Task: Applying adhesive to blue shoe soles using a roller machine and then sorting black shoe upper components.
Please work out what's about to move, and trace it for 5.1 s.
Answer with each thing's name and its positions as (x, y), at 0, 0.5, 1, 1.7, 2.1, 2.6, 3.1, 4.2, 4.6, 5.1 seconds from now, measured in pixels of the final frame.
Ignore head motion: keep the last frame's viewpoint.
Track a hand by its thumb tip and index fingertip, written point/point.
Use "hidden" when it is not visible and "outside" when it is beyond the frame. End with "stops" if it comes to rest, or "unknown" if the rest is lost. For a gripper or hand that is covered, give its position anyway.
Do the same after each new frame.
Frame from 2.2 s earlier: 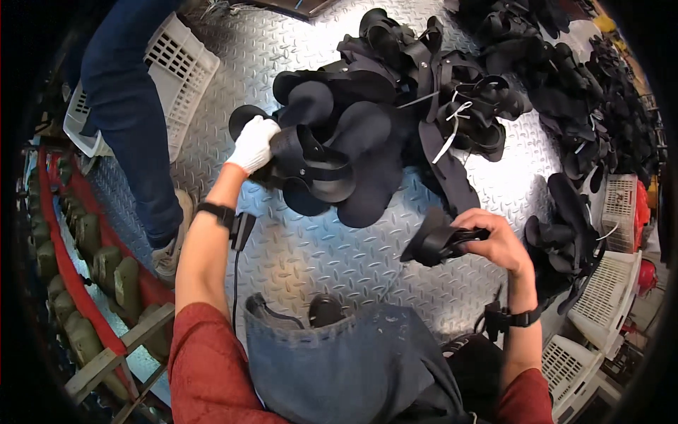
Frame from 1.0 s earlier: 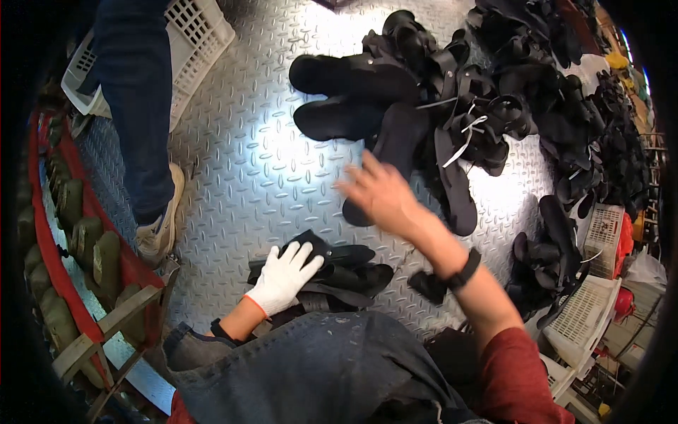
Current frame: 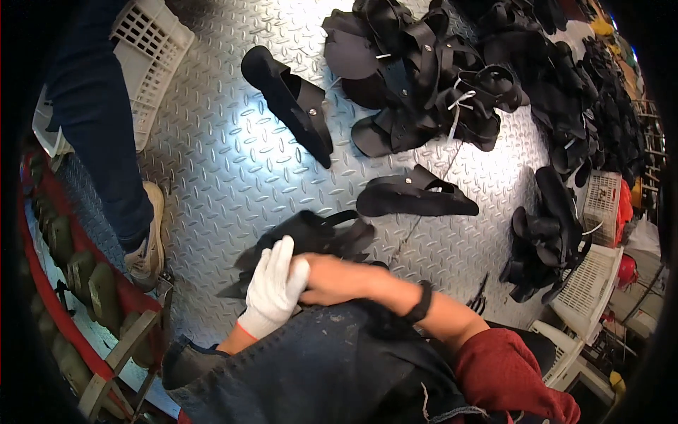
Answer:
black shoe upper: (415, 196) (308, 150) (304, 182) (304, 182) hidden hidden hidden hidden hidden hidden
black shoe upper: (358, 66) (358, 66) (358, 66) (281, 48) (321, 215) (321, 215) (321, 215) (321, 215) hidden hidden
bunch of black shoe uppers with white string: (482, 106) (482, 106) (482, 106) (482, 106) (482, 106) (486, 116) (475, 122) (458, 195) (335, 229) (348, 222)
left hand: (299, 280)/(305, 260) (299, 280)/(310, 256) (292, 284)/(310, 227) (296, 272)/(313, 230) (291, 271)/(301, 204) (293, 264)/(308, 199) (308, 279)/(338, 224) (312, 288)/(351, 241) (373, 299)/(380, 292) (384, 145)/(385, 127)
right hand: (303, 290)/(288, 270) (337, 127)/(322, 109) (314, 140)/(316, 106) (336, 80)/(331, 71) (365, 137)/(380, 112) (510, 126)/(501, 112) (511, 137)/(505, 132) (475, 197)/(472, 182) (359, 243)/(362, 217) (372, 245)/(372, 208)

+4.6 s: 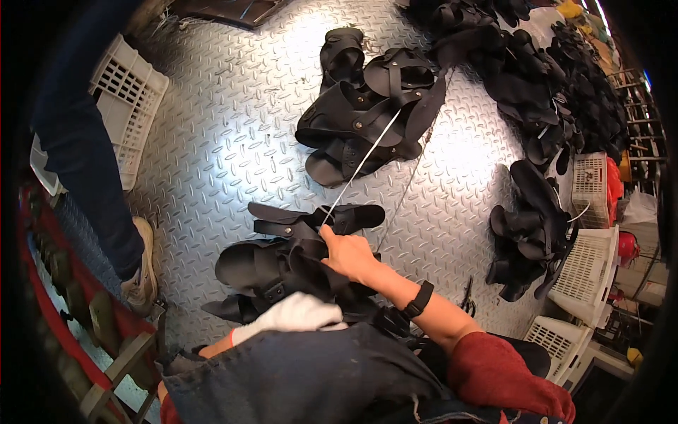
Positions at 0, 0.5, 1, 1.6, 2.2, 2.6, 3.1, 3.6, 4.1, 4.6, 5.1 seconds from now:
black scissors: (467, 298) (467, 298) (467, 298) (467, 298) (467, 298) (467, 298) (467, 298) (479, 288) (458, 392) outside hidden
bunch of black shoe uppers: hidden hidden hidden hidden (289, 309) (228, 233) (246, 231) (246, 231) (246, 231) (246, 231) hidden
bunch of black shoe uppers with white string: (302, 249) (314, 240) (318, 240) (330, 235) (298, 239) (258, 157) (307, 148) (307, 148) (307, 148) (307, 148) hidden
black strapped shoe upper: (400, 76) (400, 76) (401, 77) (484, 159) hidden hidden hidden hidden hidden hidden hidden
black strapped shoe upper: (344, 122) (344, 122) (344, 122) (344, 122) (328, 138) (340, 109) (340, 109) (340, 109) (340, 109) hidden hidden
tied bundle of black shoe uppers: (528, 228) (528, 228) (528, 228) (528, 228) (528, 228) (528, 228) (528, 228) (528, 228) (521, 232) (472, 289) hidden
left hand: (331, 310)/(335, 303) (344, 165)/(343, 148) (310, 266)/(311, 252) (302, 274)/(309, 254) (270, 288)/(275, 271) (201, 213)/(214, 187) (183, 273)/(192, 248) (183, 414)/(183, 405) outside unknown
right hand: (327, 260)/(328, 235) (338, 261)/(334, 226) (394, 90)/(416, 84) (483, 169)/(473, 161) (344, 177)/(342, 169) (385, 151)/(401, 118) (450, 230)/(452, 231) (471, 294)/(485, 286) (506, 257)/(511, 248) (512, 298)/(515, 289) unknown

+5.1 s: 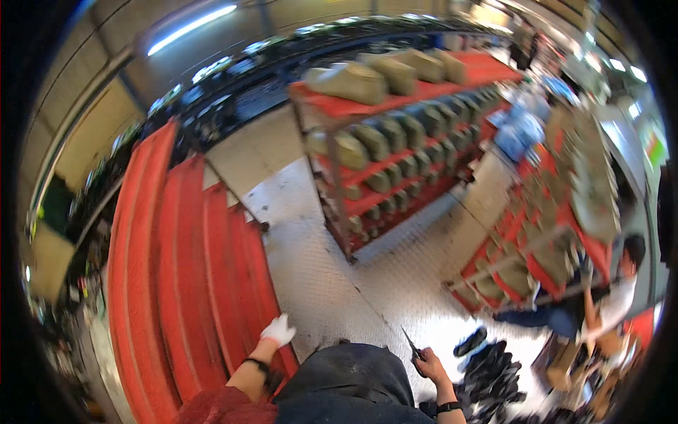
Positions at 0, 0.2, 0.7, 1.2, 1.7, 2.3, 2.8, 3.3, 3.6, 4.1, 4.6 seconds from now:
black scissors: (414, 350) (332, 264) (262, 147) (304, 110) (354, 79) (405, 73) (448, 59) (484, 64) (500, 62) (529, 72) (556, 87)
left hand: (295, 329)/(286, 316) (287, 248)/(283, 248) (234, 154)/(233, 156) (248, 121)/(247, 123) (268, 98)/(267, 99) (328, 70)/(328, 71) (392, 51)/(390, 52) (433, 50)/(432, 51) (449, 53)/(448, 53) (498, 56)/(497, 56) (516, 71)/(515, 72)
right hand: (412, 358)/(421, 354) (342, 277)/(348, 269) (260, 145)/(261, 151) (316, 114)/(314, 116) (356, 87)/(353, 89) (407, 80)/(404, 80) (446, 63)/(448, 65) (483, 66)/(484, 68) (499, 64)/(501, 66) (527, 74)/(529, 76) (553, 89)/(554, 90)

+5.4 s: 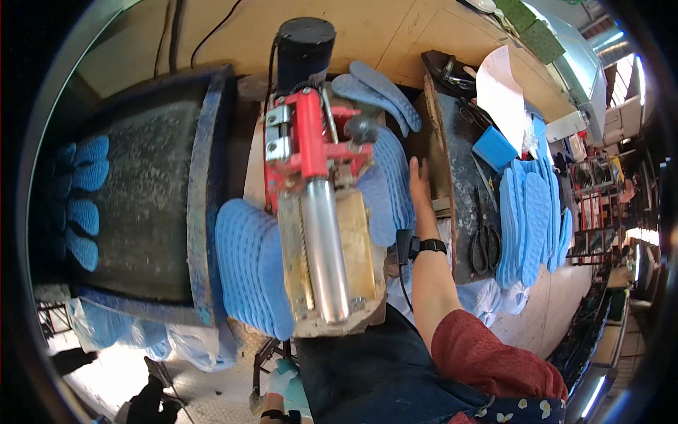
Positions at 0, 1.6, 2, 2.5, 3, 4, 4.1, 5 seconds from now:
stack of blue soles: (388, 185) (352, 254) (349, 254) (353, 260) (354, 263) (348, 279) stops
left hand: (295, 372)/(285, 372) (332, 278)/(321, 244) (330, 283)/(310, 256) (331, 288)/(315, 253) (329, 285)/(316, 256) (314, 291)/(306, 265) (313, 293)/(306, 267) (290, 247)/(277, 186)
right hand: (415, 159)/(423, 160) (382, 258)/(390, 241) (379, 266)/(376, 247) (364, 249)/(376, 240) (362, 253)/(350, 248) (528, 208)/(550, 205) (528, 207)/(550, 205) (407, 284)/(418, 265)

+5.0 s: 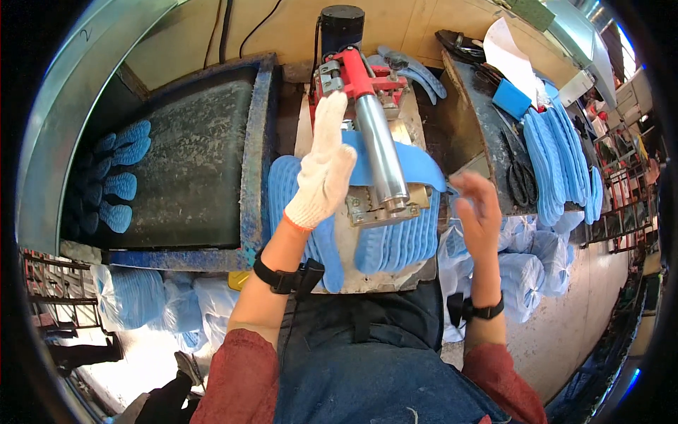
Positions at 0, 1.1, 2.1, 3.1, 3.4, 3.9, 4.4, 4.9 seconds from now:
blue shoe sole: (390, 164) (171, 200) (149, 206) stops
blue shoe sole: hidden (423, 234) (331, 221) (152, 169) stops
blue shoe sole: hidden hidden hidden (434, 145) (416, 148) (361, 169) (269, 230) (161, 134)
left hand: (351, 146)/(340, 101) (143, 193)/(147, 199) (290, 208)/(326, 206) (250, 125)/(248, 99) (355, 108)/(350, 79) (310, 165)/(313, 138) (241, 200)/(280, 192) (139, 133)/(153, 128)
right hand: (455, 202)/(461, 178) (433, 209)/(439, 192) (389, 216)/(395, 194) (467, 165)/(452, 146) (459, 172)/(443, 153) (443, 208)/(439, 201) (344, 229)/(357, 207) (398, 208)/(393, 195)

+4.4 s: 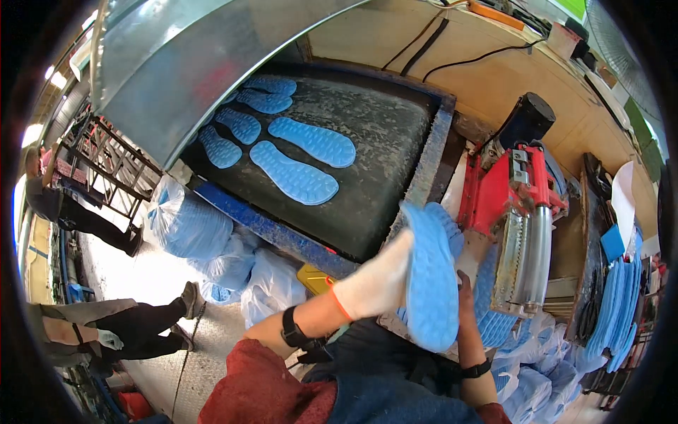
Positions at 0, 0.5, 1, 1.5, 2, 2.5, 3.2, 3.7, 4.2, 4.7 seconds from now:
blue shoe sole: (430, 276) (315, 104) (339, 108) stops
blue shoe sole: hidden (463, 305) (540, 254) (480, 251) (419, 220) (357, 86) (348, 81) stops
blue shoe sole: hidden hidden hidden hidden hidden hidden (551, 270) (529, 258) (441, 312) (380, 204)
left hand: (426, 238)/(451, 246) (293, 89)/(306, 92) (501, 199)/(493, 154) (467, 225)/(472, 223) (411, 165)/(423, 169) (315, 75)/(330, 86) (447, 243)/(456, 227) (510, 231)/(508, 199) (440, 271)/(460, 285) (368, 205)/(351, 185)
right hand: (441, 287)/(458, 273) (496, 293)/(495, 279) (557, 282)/(556, 263) (499, 300)/(511, 288) (481, 307)/(499, 290) (481, 315)/(492, 304) (559, 293)/(564, 276) (546, 313)/(550, 303) (428, 295)/(440, 272) (463, 285)/(467, 281)

